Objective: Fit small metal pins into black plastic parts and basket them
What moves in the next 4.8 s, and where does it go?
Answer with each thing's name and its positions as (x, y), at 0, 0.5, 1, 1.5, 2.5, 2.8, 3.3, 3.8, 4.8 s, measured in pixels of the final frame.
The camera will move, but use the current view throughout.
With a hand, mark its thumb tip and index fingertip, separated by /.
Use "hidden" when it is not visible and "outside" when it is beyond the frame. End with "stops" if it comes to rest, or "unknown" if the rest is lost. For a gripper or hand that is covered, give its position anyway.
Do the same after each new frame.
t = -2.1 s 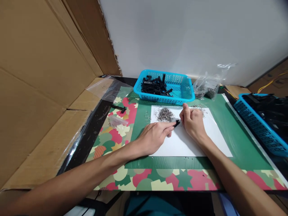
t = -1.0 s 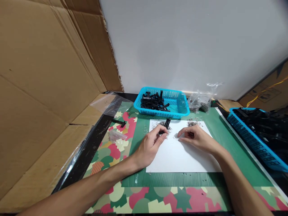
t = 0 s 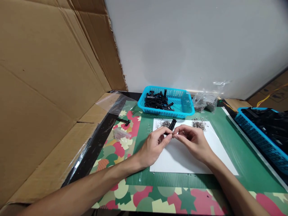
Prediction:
black plastic part: (172, 125) (172, 127) (172, 129) (173, 130) (173, 130) (173, 130) (174, 130) (176, 130) (175, 137)
left hand: (173, 135)/(174, 138) (173, 136)/(174, 139) (176, 140)/(172, 122) (177, 140)/(173, 132) (176, 141)/(172, 132) (177, 141)/(172, 134) (176, 141)/(173, 132) (176, 141)/(175, 133) (179, 142)/(174, 134)
right hand: (174, 134)/(174, 137) (176, 136)/(175, 138) (178, 137)/(177, 140) (179, 138)/(175, 141) (179, 138)/(175, 141) (180, 138)/(175, 142) (179, 138)/(175, 139) (180, 137)/(175, 141) (182, 136)/(178, 139)

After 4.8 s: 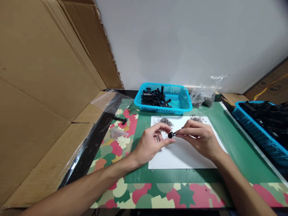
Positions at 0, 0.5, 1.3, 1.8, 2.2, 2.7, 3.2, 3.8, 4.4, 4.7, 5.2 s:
black plastic part: (172, 134) (167, 125) (166, 125) (167, 125) (166, 124) (170, 123) (173, 128) (172, 125) (171, 127) (173, 126) (174, 127)
left hand: (177, 139)/(171, 131) (166, 128)/(165, 122) (166, 127)/(165, 123) (166, 128)/(166, 124) (166, 129)/(164, 126) (170, 134)/(169, 133) (173, 139)/(173, 139) (171, 135)/(173, 136) (174, 136)/(171, 126) stops
right hand: (179, 133)/(175, 136) (180, 130)/(180, 133) (181, 136)/(180, 139) (182, 138)/(183, 140) (182, 133)/(184, 136) (181, 133)/(181, 128) (174, 140)/(176, 139) (175, 137)/(176, 139) (176, 136)/(174, 140) (176, 136)/(174, 141) (175, 139)/(175, 144)

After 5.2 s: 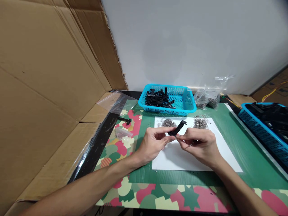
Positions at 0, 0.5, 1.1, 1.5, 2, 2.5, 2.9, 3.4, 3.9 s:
black plastic part: (178, 128) (178, 127) (179, 128) (179, 132) (176, 134) (185, 146) (185, 149) (185, 150) (187, 145)
thin metal tool: hidden hidden hidden hidden hidden (201, 141) (191, 143) (195, 141) (199, 138)
left hand: (178, 137)/(176, 128) (178, 136)/(176, 128) (178, 136)/(177, 129) (173, 128)/(176, 138) (180, 138)/(176, 130) (180, 148)/(181, 143) (180, 152)/(182, 151) (181, 151)/(182, 152) (180, 149)/(182, 147)
right hand: (180, 139)/(180, 144) (180, 138)/(184, 145) (178, 140)/(178, 143) (180, 137)/(177, 137) (183, 135)/(179, 138) (213, 120)/(186, 128) (195, 124)/(188, 148) (189, 126)/(188, 149) (208, 120)/(196, 141)

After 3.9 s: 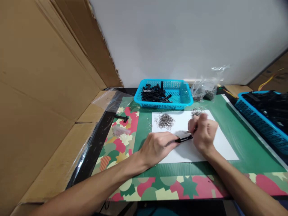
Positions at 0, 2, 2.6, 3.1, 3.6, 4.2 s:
black plastic part: hidden hidden hidden hidden (167, 102) (175, 129)
left hand: (177, 143)/(178, 142) (284, 73)/(276, 69) (177, 69)/(174, 75) (175, 88)/(173, 86) (178, 87)/(169, 90) (180, 130)/(179, 124)

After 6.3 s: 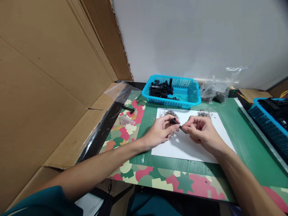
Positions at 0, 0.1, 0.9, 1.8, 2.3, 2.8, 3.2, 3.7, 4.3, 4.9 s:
black plastic part: (179, 126) (181, 127) (177, 135) (178, 135) (178, 134) (179, 135) (178, 134) (175, 133) (187, 135) (186, 136)
left hand: (183, 125)/(178, 123) (181, 122)/(179, 125) (182, 121)/(178, 132) (181, 122)/(178, 133) (179, 120)/(178, 130) (179, 121)/(179, 130) (178, 120)/(178, 129) (178, 119)/(178, 131) (183, 131)/(181, 135) (185, 134)/(185, 130)
right hand: (183, 128)/(185, 131) (184, 127)/(186, 131) (181, 127)/(180, 128) (182, 129)/(182, 133) (182, 126)/(181, 128) (182, 127)/(182, 130) (182, 126)/(180, 129) (181, 127)/(176, 126) (182, 126)/(177, 125) (213, 107)/(208, 129)

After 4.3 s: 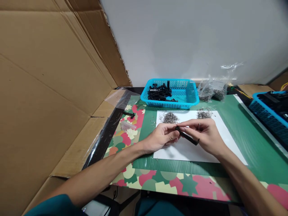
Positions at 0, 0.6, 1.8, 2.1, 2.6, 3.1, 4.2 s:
black plastic part: (187, 136) (186, 137) (188, 142) (188, 143) (188, 142) (188, 142) (174, 123)
left hand: (182, 133)/(182, 136) (185, 135)/(186, 131) (185, 144)/(184, 144) (185, 145)/(182, 145) (186, 145)/(182, 146) (186, 145)/(184, 144) (173, 122)/(172, 123)
right hand: (181, 128)/(177, 127) (210, 107)/(208, 129) (190, 117)/(192, 140) (188, 119)/(191, 140) (192, 119)/(193, 140) (190, 121)/(192, 141) (190, 116)/(196, 131)

